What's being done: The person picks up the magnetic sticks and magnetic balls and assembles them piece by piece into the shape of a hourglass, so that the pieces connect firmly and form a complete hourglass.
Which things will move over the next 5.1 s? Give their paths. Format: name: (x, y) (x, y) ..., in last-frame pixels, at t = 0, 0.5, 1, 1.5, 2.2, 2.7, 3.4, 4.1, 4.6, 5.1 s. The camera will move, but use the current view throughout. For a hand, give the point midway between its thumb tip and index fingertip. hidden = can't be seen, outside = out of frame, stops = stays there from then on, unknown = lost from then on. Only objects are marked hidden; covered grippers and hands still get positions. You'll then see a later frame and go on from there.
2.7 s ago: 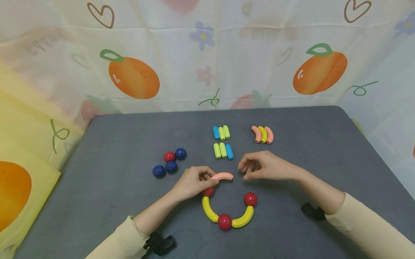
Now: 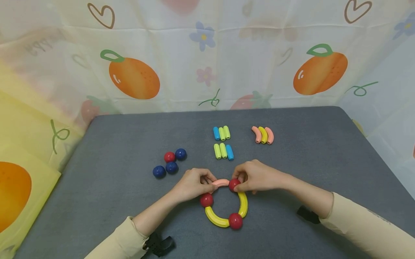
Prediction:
pink curved magnetic stick: (219, 183) (216, 187) (213, 192) (211, 195) (210, 198) stops
right hand: (231, 187) (229, 187) (225, 186) (226, 178) (225, 154) (215, 148) (208, 150) (210, 151) (209, 144) (213, 159)

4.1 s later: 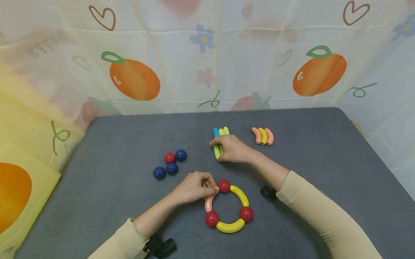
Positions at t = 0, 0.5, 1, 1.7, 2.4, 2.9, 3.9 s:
lime green magnetic stick: (217, 152) (215, 145) (220, 158) (225, 170) (225, 175) (226, 186) (222, 189)
right hand: (210, 152) (209, 145) (213, 160) (217, 175) (219, 179) (220, 190) (221, 166)

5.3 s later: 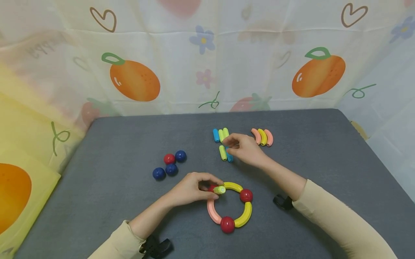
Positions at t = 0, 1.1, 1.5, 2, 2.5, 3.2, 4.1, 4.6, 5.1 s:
lime green magnetic stick: (223, 153) (222, 152) (222, 152) (221, 152) (219, 151) (222, 149) (238, 182) (238, 189) (237, 193)
right hand: (221, 147) (217, 149) (216, 149) (215, 150) (214, 148) (217, 150) (233, 184) (232, 189) (232, 195)

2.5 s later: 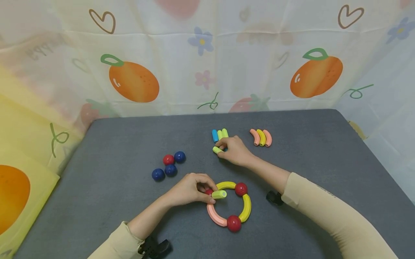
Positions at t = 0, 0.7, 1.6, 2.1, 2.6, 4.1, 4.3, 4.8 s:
pink curved magnetic stick: (215, 217) (215, 217) (215, 217) (215, 217) (213, 217) (222, 210) (223, 210) (226, 207)
assembly of red balls and yellow curved sticks: (230, 204) (229, 204) (229, 204) (229, 204) (229, 205) (227, 192) (227, 192) (226, 189)
lime green magnetic stick: (218, 151) (221, 150) (237, 183) (236, 189) (236, 193) (229, 177) (228, 177) (224, 174)
right hand: (213, 149) (216, 150) (232, 184) (231, 190) (231, 195) (228, 149) (226, 148) (222, 152)

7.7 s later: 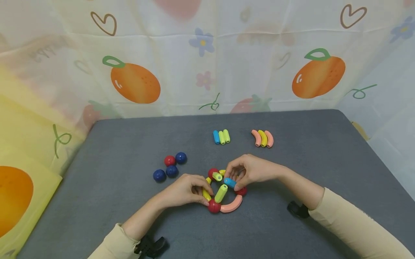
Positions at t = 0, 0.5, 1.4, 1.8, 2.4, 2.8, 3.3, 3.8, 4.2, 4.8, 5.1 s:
pink curved magnetic stick: (233, 206) (233, 206) (238, 202) (240, 202) stops
dark blue magnetic ball: (160, 176) (160, 176) (160, 176) (160, 176) (160, 176) (160, 176) (159, 176) (159, 176) (158, 176) (168, 165) (193, 169)
left hand: (207, 198) (207, 178) (209, 179) (208, 179) (210, 180) (208, 180) (174, 169) (159, 173) (159, 174) (167, 163) (191, 170)

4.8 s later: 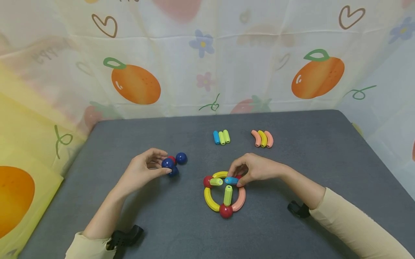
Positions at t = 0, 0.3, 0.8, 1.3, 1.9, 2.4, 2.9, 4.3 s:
dark blue magnetic ball: (168, 165) (193, 169) (222, 180) stops
left hand: (167, 163) (191, 170) (220, 180) (224, 182) (221, 189) (223, 197) (226, 197) (218, 187)
right hand: (228, 183) (228, 183) (228, 182) (229, 182) (229, 182) (229, 182) (229, 183) (231, 171)

